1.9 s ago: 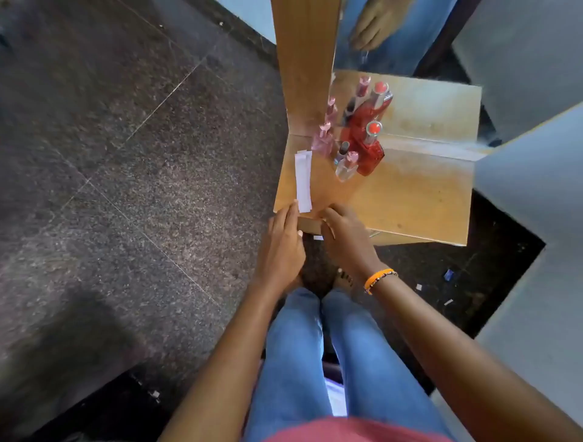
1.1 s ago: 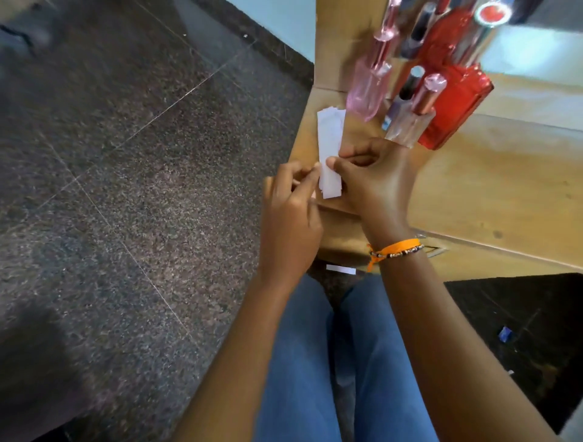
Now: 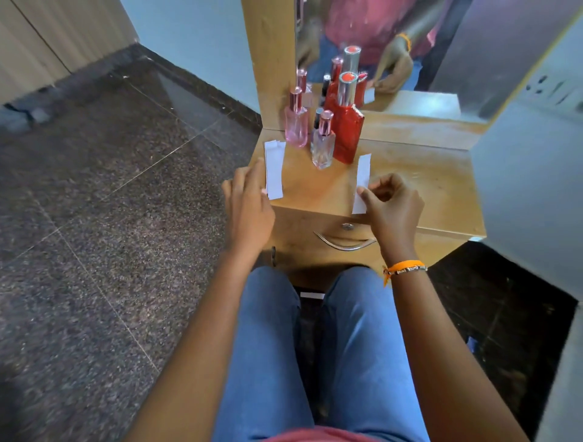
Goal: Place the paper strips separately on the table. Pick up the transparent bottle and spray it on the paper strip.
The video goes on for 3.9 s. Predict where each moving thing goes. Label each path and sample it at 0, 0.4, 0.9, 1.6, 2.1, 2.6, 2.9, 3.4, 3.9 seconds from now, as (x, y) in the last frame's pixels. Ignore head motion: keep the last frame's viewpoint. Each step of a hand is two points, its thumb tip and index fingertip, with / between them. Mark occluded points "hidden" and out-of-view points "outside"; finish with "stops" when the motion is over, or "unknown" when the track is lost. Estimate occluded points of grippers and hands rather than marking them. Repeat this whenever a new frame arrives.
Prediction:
white paper strip: (362, 183) (370, 186) (372, 188) (372, 188) (372, 188) (372, 188) (378, 177) (375, 189) (378, 182)
transparent perfume bottle: (322, 147) (322, 147) (322, 144) (352, 180) (358, 197) (409, 190) (424, 189) (419, 197) (413, 200)
metallic pink bottle cap: (325, 122) (325, 122) (325, 123) (371, 160) (424, 180) hidden hidden hidden hidden
left hand: (259, 193)/(262, 158) (301, 188)/(304, 154) (290, 167)/(299, 141) (359, 184)/(360, 172) (368, 172)/(371, 171) (370, 175)/(371, 149) (371, 187)/(373, 164) (375, 192)/(372, 173) (376, 174)/(380, 177)
right hand: (361, 187)/(369, 192) (361, 193)/(365, 188) (318, 142)/(331, 141) (362, 164)/(359, 150) (418, 180)/(440, 146) (403, 188)/(413, 167) (419, 187)/(429, 167) (423, 179)/(406, 167) (400, 179)/(421, 145)

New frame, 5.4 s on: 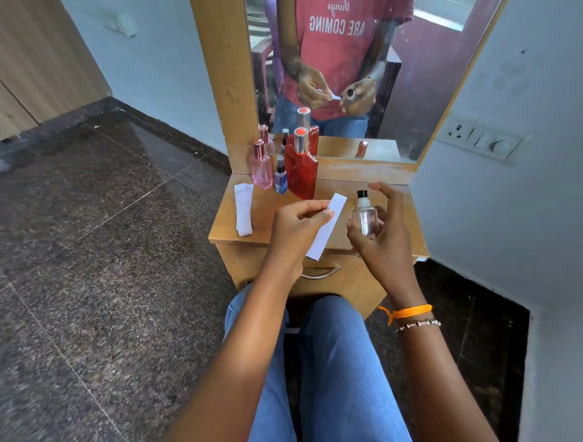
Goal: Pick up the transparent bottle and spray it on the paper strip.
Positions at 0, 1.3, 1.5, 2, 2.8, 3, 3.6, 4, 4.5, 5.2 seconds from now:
white paper strip: (326, 227) (331, 238) (330, 239) (330, 244) (329, 227) (331, 224) stops
transparent perfume bottle: (365, 219) (359, 226) (369, 222) (359, 230) (381, 223) (378, 224) (373, 225) (369, 228) (336, 228) (328, 223)
metallic pink bottle cap: hidden hidden hidden hidden hidden hidden (373, 211) (373, 211) (373, 211) (358, 202)
left hand: (330, 208)/(331, 200) (339, 221)/(342, 213) (335, 224)/(340, 212) (336, 226)/(338, 214) (327, 222)/(328, 208) (334, 229)/(332, 213) (343, 225)/(333, 211) (348, 213)/(361, 212) (344, 224)/(336, 209) (339, 227)/(336, 210)
right hand: (349, 225)/(369, 187) (349, 235)/(350, 198) (356, 229)/(360, 194) (345, 237)/(343, 205) (367, 231)/(374, 198) (365, 232)/(372, 198) (361, 233)/(364, 200) (355, 212)/(368, 193) (378, 214)/(376, 192) (361, 203)/(354, 186)

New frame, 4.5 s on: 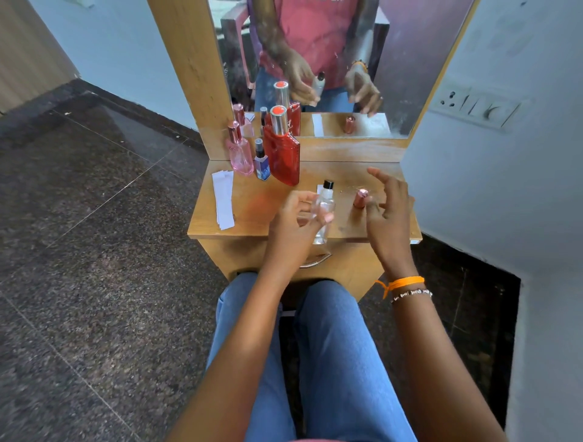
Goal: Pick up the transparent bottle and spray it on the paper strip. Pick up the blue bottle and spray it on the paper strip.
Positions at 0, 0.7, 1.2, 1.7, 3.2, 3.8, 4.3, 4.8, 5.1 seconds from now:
white paper strip: hidden hidden hidden hidden hidden hidden (224, 199) (224, 193) (282, 211)
transparent perfume bottle: (322, 217) (314, 212) (325, 220) (329, 189) (322, 174) stops
metallic pink bottle cap: (361, 199) (345, 189) (329, 186) (336, 161) (326, 151) stops
left hand: (331, 212)/(321, 196) (326, 216)/(322, 197) (332, 210)/(328, 192) (314, 199)/(310, 174) (220, 221)/(220, 200) (221, 219)/(217, 199) (223, 219)/(217, 199) (222, 213)/(215, 199) (238, 210)/(229, 193)
right hand: (368, 198)/(365, 174) (348, 189)/(339, 171) (345, 181)/(331, 188) (332, 199)/(327, 180) (237, 205)/(235, 199) (223, 200)/(230, 197) (234, 197)/(236, 196) (238, 196)/(237, 197) (292, 214)/(297, 209)

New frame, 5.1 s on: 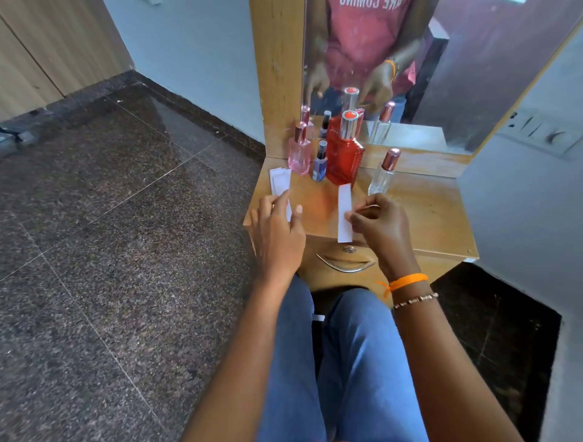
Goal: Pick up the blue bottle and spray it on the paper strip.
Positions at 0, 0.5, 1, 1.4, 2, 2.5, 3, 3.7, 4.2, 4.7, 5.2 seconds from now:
white paper strip: (345, 213) (400, 224) (400, 229) (400, 229) (400, 229) (400, 229) (400, 229) (400, 229) (400, 226) stops
small blue spray bottle: (320, 164) (320, 164) (320, 164) (316, 163) (337, 202) (361, 231) (375, 235) (412, 211) (439, 211) (441, 214) (428, 213)
small clear plastic cap: (322, 145) (322, 145) (329, 158) (335, 169) (345, 187) (379, 203) (426, 224) hidden hidden hidden hidden
left hand: (297, 207)/(288, 190) (357, 228)/(357, 208) (316, 216)/(325, 199) (294, 209)/(301, 188) (340, 204)/(344, 202) (372, 203)/(385, 217) (384, 224)/(404, 215) (407, 196)/(405, 182) (399, 216)/(401, 198) (398, 227)/(401, 218) (394, 214)/(407, 211)
right hand: (348, 218)/(356, 213) (402, 225)/(400, 220) (324, 179)/(317, 140) (324, 169)/(315, 154) (341, 187)/(345, 184) (372, 196)/(370, 197) (426, 226)/(423, 221) (406, 217)/(405, 197) (432, 213)/(443, 190) (441, 201)/(428, 173) (414, 214)/(413, 183)

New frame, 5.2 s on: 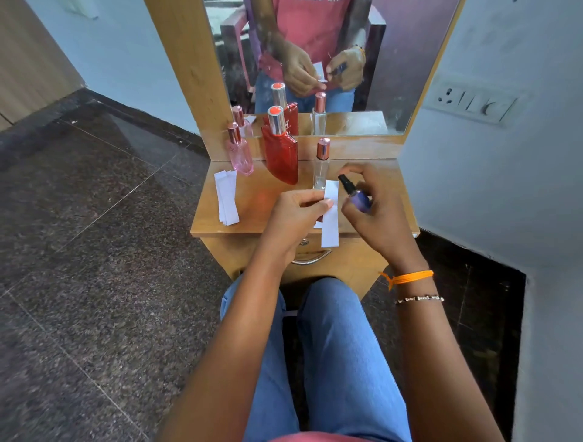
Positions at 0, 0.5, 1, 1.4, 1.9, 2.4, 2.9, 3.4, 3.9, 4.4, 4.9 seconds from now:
white paper strip: (331, 213) (332, 221) (333, 220) (340, 212) (334, 197) (347, 214) (346, 214) (340, 205) stops
small blue spray bottle: (358, 197) (348, 203) (360, 198) (373, 196) (372, 196) (374, 197) (375, 197) (374, 194) (360, 193) (342, 206) (340, 208)
left hand: (328, 202)/(338, 197) (334, 206)/(338, 198) (332, 205)/(327, 189) (343, 199)/(327, 181) (343, 193)/(324, 177) (342, 205)/(334, 178) (345, 230)/(347, 217) (330, 220)/(340, 202) (358, 208)/(352, 181) (336, 218)/(332, 188) (336, 218)/(331, 190)
right hand: (344, 199)/(339, 170) (330, 204)/(328, 181) (351, 201)/(344, 173) (367, 202)/(358, 174) (364, 200)/(358, 173) (366, 201)/(358, 174) (369, 203)/(362, 174) (364, 198)/(362, 169) (356, 184)/(363, 163) (370, 211)/(355, 187) (352, 176)/(360, 170)

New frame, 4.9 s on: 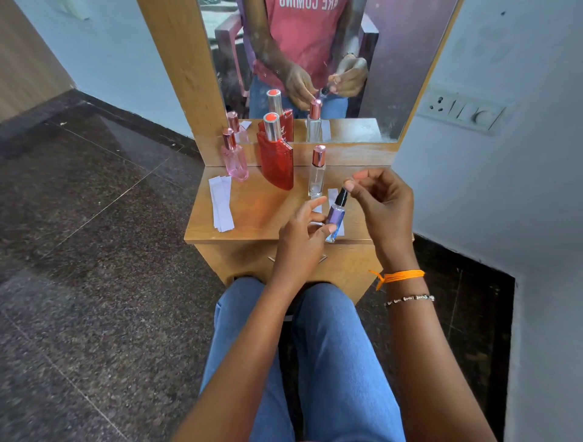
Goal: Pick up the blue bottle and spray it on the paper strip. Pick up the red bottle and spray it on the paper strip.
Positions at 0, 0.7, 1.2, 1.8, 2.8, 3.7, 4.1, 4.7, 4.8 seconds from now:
white paper strip: hidden hidden hidden hidden (220, 203) (251, 204) (264, 215) stops
small blue spray bottle: (335, 215) (331, 210) (344, 188) (338, 178) stops
small clear plastic cap: (347, 187) (340, 184) (360, 169) (342, 159) stops
large red perfume bottle: (277, 161) (277, 161) (277, 161) (277, 161) (277, 161) (277, 161) (277, 161) (266, 163) (262, 172)
left hand: (332, 225)/(326, 197) (329, 217)/(311, 188) (332, 211)/(323, 188) (311, 212)/(319, 203) (219, 229)/(222, 207) (211, 225)/(215, 200) (232, 213)/(240, 189) (257, 203)/(247, 174) (279, 202)/(241, 158)
right hand: (347, 184)/(355, 178) (327, 209)/(337, 177) (347, 191)/(363, 148) (340, 178)/(347, 142) (225, 208)/(228, 204) (260, 209)/(262, 206) (269, 184)/(280, 160) (272, 146)/(274, 114) (266, 152)/(273, 123)

